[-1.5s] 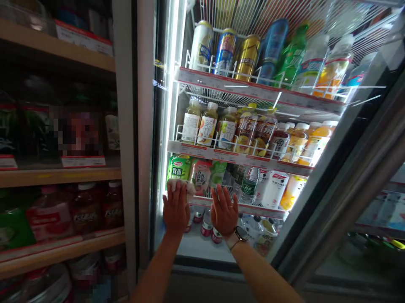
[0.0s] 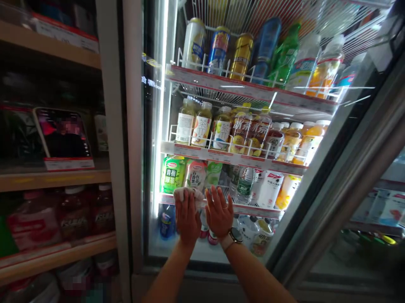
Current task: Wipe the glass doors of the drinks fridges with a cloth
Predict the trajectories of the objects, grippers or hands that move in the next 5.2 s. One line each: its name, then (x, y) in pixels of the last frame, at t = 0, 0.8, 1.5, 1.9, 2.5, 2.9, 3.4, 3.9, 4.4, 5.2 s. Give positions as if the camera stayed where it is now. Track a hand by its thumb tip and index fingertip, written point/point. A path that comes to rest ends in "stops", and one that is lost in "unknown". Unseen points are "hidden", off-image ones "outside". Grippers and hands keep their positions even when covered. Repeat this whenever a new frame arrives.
white cleaning cloth: (189, 194) (179, 193) (173, 200) (184, 195) (187, 198) (159, 190) (184, 198) (147, 190) (193, 200) (195, 203)
left hand: (197, 209)/(190, 196) (189, 207)/(181, 194) (184, 212)/(177, 201) (189, 207)/(186, 195) (195, 212)/(190, 198) (167, 203)/(162, 190) (190, 211)/(186, 199) (157, 203)/(149, 190) (198, 214)/(197, 201) (197, 216)/(195, 203)
right hand: (208, 205)/(206, 191) (207, 209)/(207, 195) (202, 214)/(206, 201) (203, 215)/(206, 202) (202, 215)/(206, 202) (202, 215)/(206, 202) (202, 215)/(206, 201) (201, 215)/(206, 202) (203, 216)/(206, 202) (202, 216)/(203, 201)

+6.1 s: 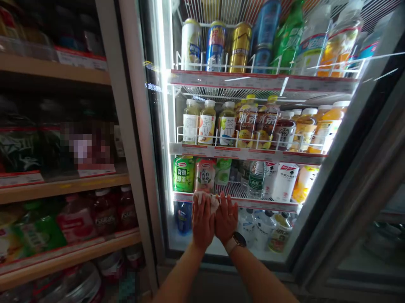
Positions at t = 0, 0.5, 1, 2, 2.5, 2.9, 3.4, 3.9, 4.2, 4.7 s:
white cleaning cloth: (206, 199) (157, 193) (206, 200) (204, 199) (180, 196) (203, 196) (183, 194) (182, 196) (176, 194) (188, 199)
left hand: (211, 213)/(207, 200) (169, 203)/(157, 191) (211, 214)/(211, 201) (204, 212)/(207, 201) (190, 209)/(187, 198) (202, 209)/(206, 198) (189, 207)/(186, 195) (186, 206)/(187, 195) (185, 207)/(180, 195) (194, 210)/(194, 199)

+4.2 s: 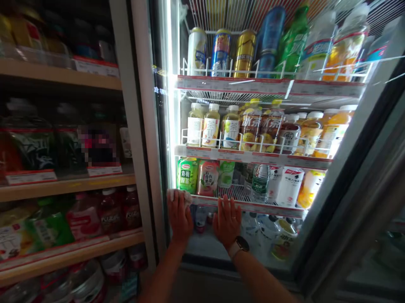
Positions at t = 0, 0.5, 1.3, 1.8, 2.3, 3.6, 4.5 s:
white cleaning cloth: (179, 195) (191, 200) (205, 200) (185, 200) (201, 201) (183, 199) (169, 197)
left hand: (188, 208)/(183, 196) (196, 212)/(197, 201) (206, 213)/(208, 202) (192, 213)/(189, 200) (201, 214)/(204, 202) (189, 213)/(188, 201) (178, 207)/(169, 196)

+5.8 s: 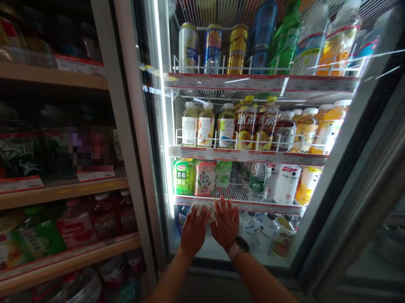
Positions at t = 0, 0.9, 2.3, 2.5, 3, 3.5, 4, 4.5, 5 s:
white cleaning cloth: (202, 210) (192, 206) (201, 217) (182, 202) (195, 207) (175, 192) (203, 213) (179, 199) (179, 198)
left hand: (202, 223)/(207, 213) (193, 216)/(196, 205) (196, 229)/(207, 220) (184, 216)/(187, 205) (200, 221)/(201, 211) (184, 208)/(178, 195) (200, 223)/(205, 211) (190, 211)/(182, 201) (183, 211)/(182, 199)

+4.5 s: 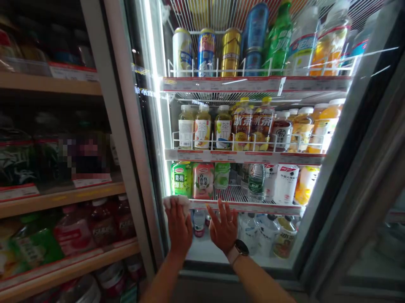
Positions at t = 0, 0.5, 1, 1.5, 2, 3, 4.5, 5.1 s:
white cleaning cloth: (177, 203) (177, 202) (197, 212) (165, 198) (198, 213) (169, 199) (184, 206) (198, 211)
left hand: (188, 215)/(179, 205) (181, 215)/(180, 203) (201, 225)/(202, 214) (178, 208)/(167, 196) (196, 226)/(201, 214) (177, 212)/(169, 198) (185, 219)/(186, 206) (198, 224)/(202, 212)

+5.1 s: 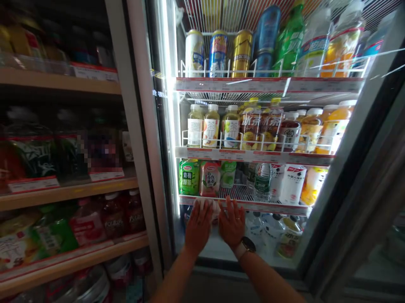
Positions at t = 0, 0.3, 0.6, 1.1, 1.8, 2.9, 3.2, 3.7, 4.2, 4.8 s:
white cleaning cloth: (206, 207) (167, 193) (202, 206) (165, 192) (205, 210) (209, 205) (183, 194) (183, 187) (208, 213) (193, 200)
left hand: (206, 219)/(211, 208) (180, 202)/(169, 190) (207, 220)/(205, 209) (177, 201)/(164, 190) (201, 221)/(208, 209) (207, 219)/(209, 205) (198, 205)/(186, 192) (187, 199)/(184, 186) (208, 224)/(212, 213) (204, 212)/(195, 201)

